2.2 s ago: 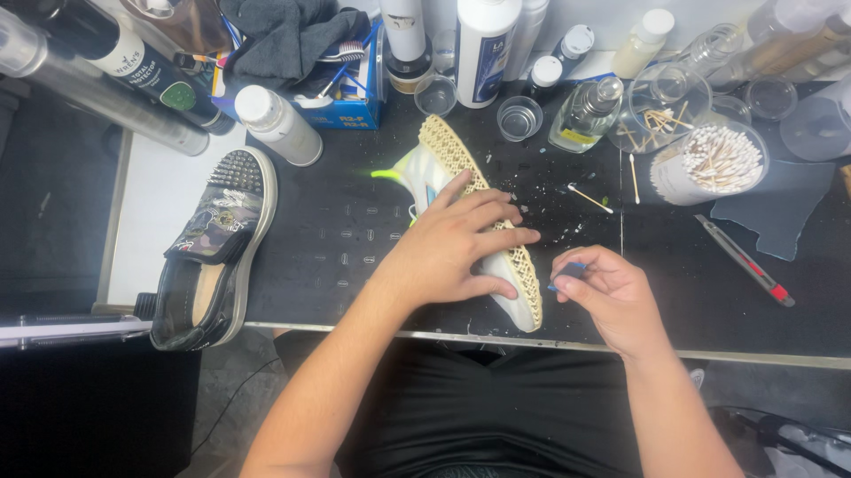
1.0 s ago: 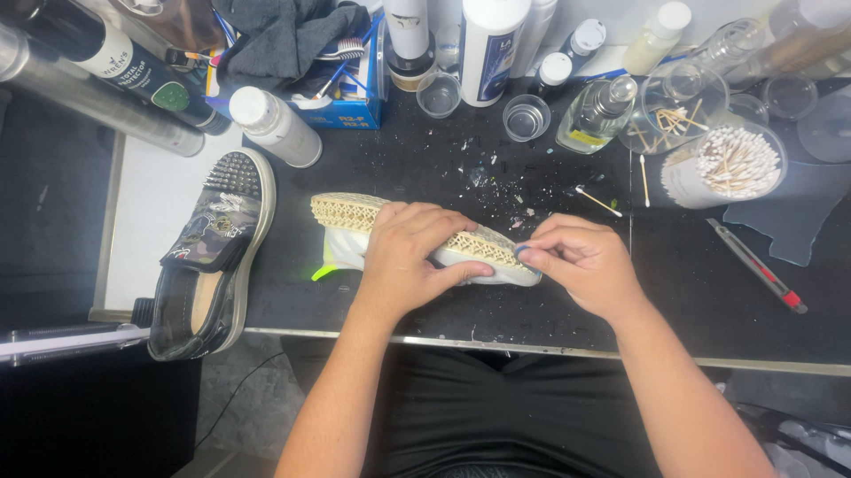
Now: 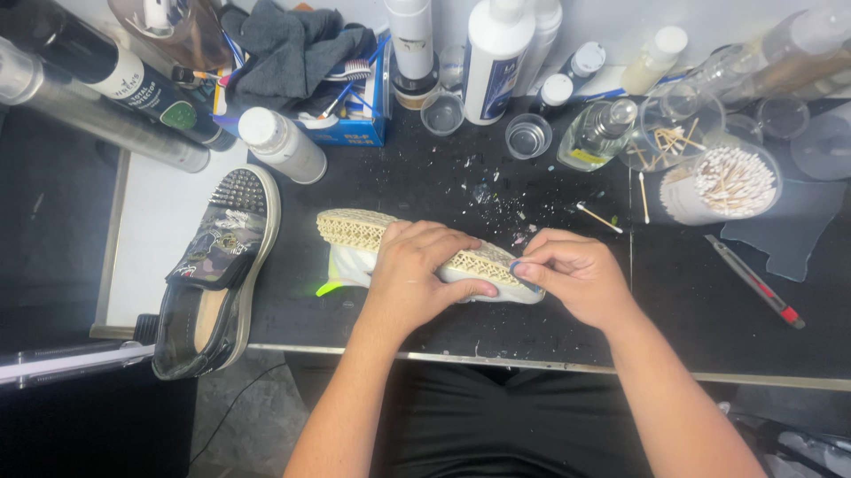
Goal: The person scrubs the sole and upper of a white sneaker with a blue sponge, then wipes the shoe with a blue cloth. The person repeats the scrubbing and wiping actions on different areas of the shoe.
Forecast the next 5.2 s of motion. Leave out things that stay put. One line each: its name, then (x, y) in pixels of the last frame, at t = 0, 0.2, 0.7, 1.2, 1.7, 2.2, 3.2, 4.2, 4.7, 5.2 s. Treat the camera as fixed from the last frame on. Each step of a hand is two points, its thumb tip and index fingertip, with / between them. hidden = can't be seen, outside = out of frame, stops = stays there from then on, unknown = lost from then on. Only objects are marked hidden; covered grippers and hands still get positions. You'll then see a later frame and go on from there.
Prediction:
small blue sponge: (520, 272) (484, 250) (501, 261) (512, 268) (515, 273) (515, 269) (520, 267) (514, 262) (571, 265) (545, 272)
right hand: (516, 265)/(512, 264) (493, 257)/(491, 256) (507, 264)/(503, 261) (512, 268)/(509, 263) (517, 272)/(514, 267) (519, 276)/(518, 268) (519, 264)/(523, 262) (516, 262)/(517, 257) (570, 263)/(571, 258) (543, 275)/(545, 271)

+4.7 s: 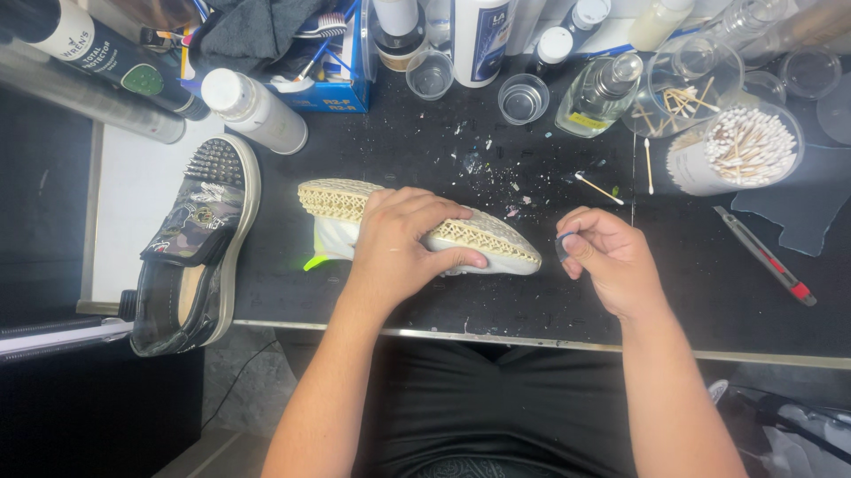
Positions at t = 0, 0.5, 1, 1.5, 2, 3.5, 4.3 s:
small blue sponge: (564, 244) (535, 251) (525, 249) (568, 243) (564, 241) (541, 237) (537, 231)
left hand: (483, 267)/(463, 218) (483, 269)/(462, 220) (483, 269)/(463, 220) (476, 241)/(454, 198) (461, 186)/(456, 199) (508, 279)/(514, 184) (507, 275)/(510, 184)
right hand: (563, 242)/(564, 236) (534, 254)/(535, 250) (524, 252)/(530, 247) (573, 243)/(582, 235) (566, 248)/(571, 237) (540, 249)/(539, 233) (539, 246)/(541, 227)

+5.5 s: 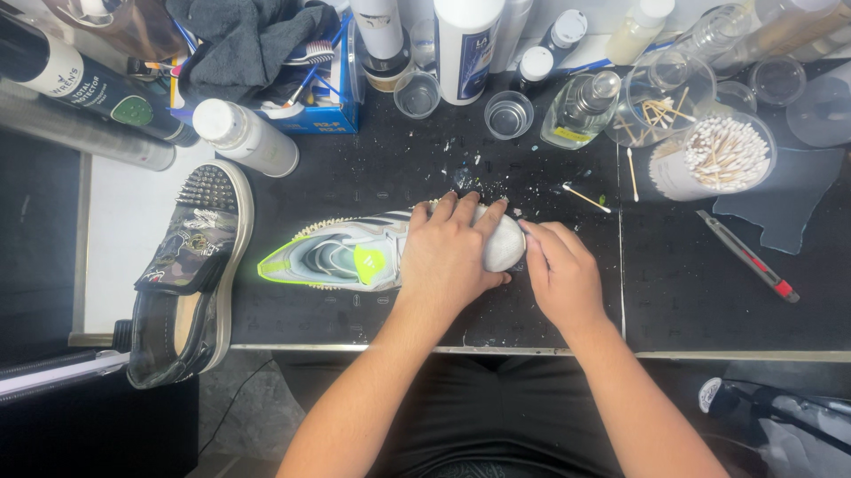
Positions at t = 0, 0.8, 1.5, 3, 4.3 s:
left hand: (502, 286)/(500, 201) (502, 287)/(499, 203) (501, 288)/(499, 205) (505, 283)/(498, 202) (489, 299)/(492, 227)
right hand: (532, 243)/(525, 227) (531, 248)/(526, 233) (535, 247)/(533, 234) (528, 240)/(520, 218) (532, 255)/(535, 251)

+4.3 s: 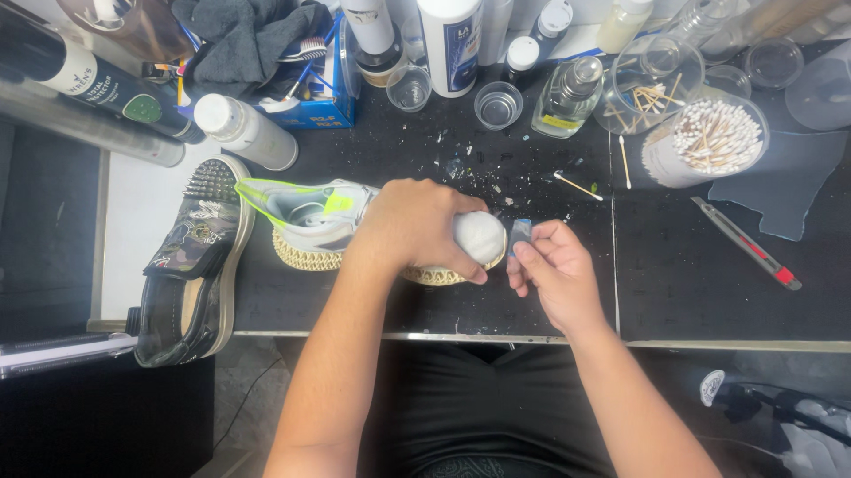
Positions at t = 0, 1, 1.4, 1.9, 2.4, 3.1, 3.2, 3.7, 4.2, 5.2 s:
white sneaker with neon green trim: (379, 232) (382, 220) (378, 223) (379, 217) (384, 259) (375, 262) stops
small blue sponge: (520, 234) (515, 197) (512, 187) (531, 233) (528, 221) (494, 216) (494, 217) (501, 220) (494, 216) (499, 228)
left hand: (472, 287)/(478, 217) (482, 260)/(478, 200) (483, 261)/(481, 204) (485, 234)/(491, 169) (474, 257)/(483, 217) stops
right hand: (521, 246)/(524, 242) (521, 212)/(533, 212) (518, 199)/(531, 202) (534, 244)/(534, 226) (533, 227)/(534, 218) (495, 214)/(500, 223) (496, 213)/(501, 223) (505, 216)/(505, 220) (496, 221)/(500, 211) (502, 232)/(501, 225)

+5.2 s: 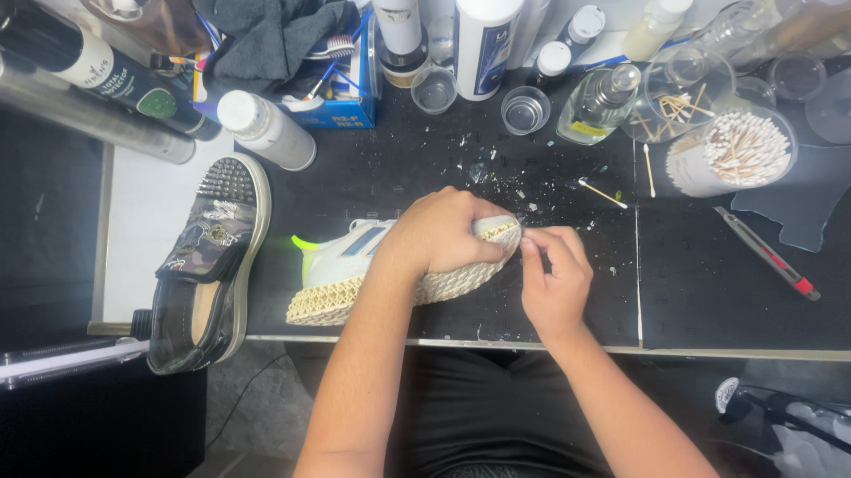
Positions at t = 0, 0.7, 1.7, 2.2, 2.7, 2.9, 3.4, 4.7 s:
white sneaker with neon green trim: (402, 267) (380, 274) (391, 276) (389, 272) (389, 271) (388, 272) (392, 268) (383, 243)
small blue sponge: (524, 232) (539, 231) (521, 235) (537, 243) (528, 253) (529, 256) (529, 257) (525, 219)
left hand: (501, 259)/(511, 224) (491, 279)/(496, 209) (504, 289)/(486, 204) (501, 298)/(492, 214) (502, 296)/(490, 211) (502, 296)/(491, 211) (505, 295)/(492, 210) (501, 281)/(486, 204)
right hand: (528, 237)/(527, 230) (538, 237)/(539, 229) (523, 238)/(516, 229) (542, 247)/(540, 242) (529, 260)/(531, 252) (531, 260)/(531, 252) (528, 263)/(530, 254) (522, 232)/(521, 230)

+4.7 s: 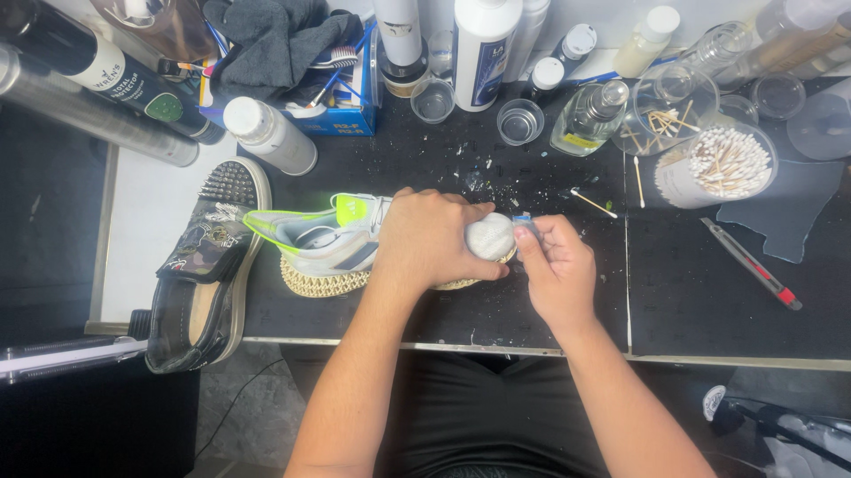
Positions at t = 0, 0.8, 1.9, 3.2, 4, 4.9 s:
white sneaker with neon green trim: (386, 243) (387, 242) (382, 245) (370, 250) (368, 252) (375, 255)
small blue sponge: (523, 223) (521, 217) (520, 217) (524, 225) (524, 219) (572, 243)
left hand: (499, 282)/(486, 208) (501, 276)/(486, 208) (500, 269)/(483, 204) (508, 275)/(492, 207) (507, 274)/(490, 205) (454, 260)/(437, 197)
right hand: (520, 235)/(519, 234) (519, 230)/(519, 232) (519, 229)/(519, 233) (522, 231)/(523, 240) (521, 232)/(522, 236) (570, 252)/(573, 239)

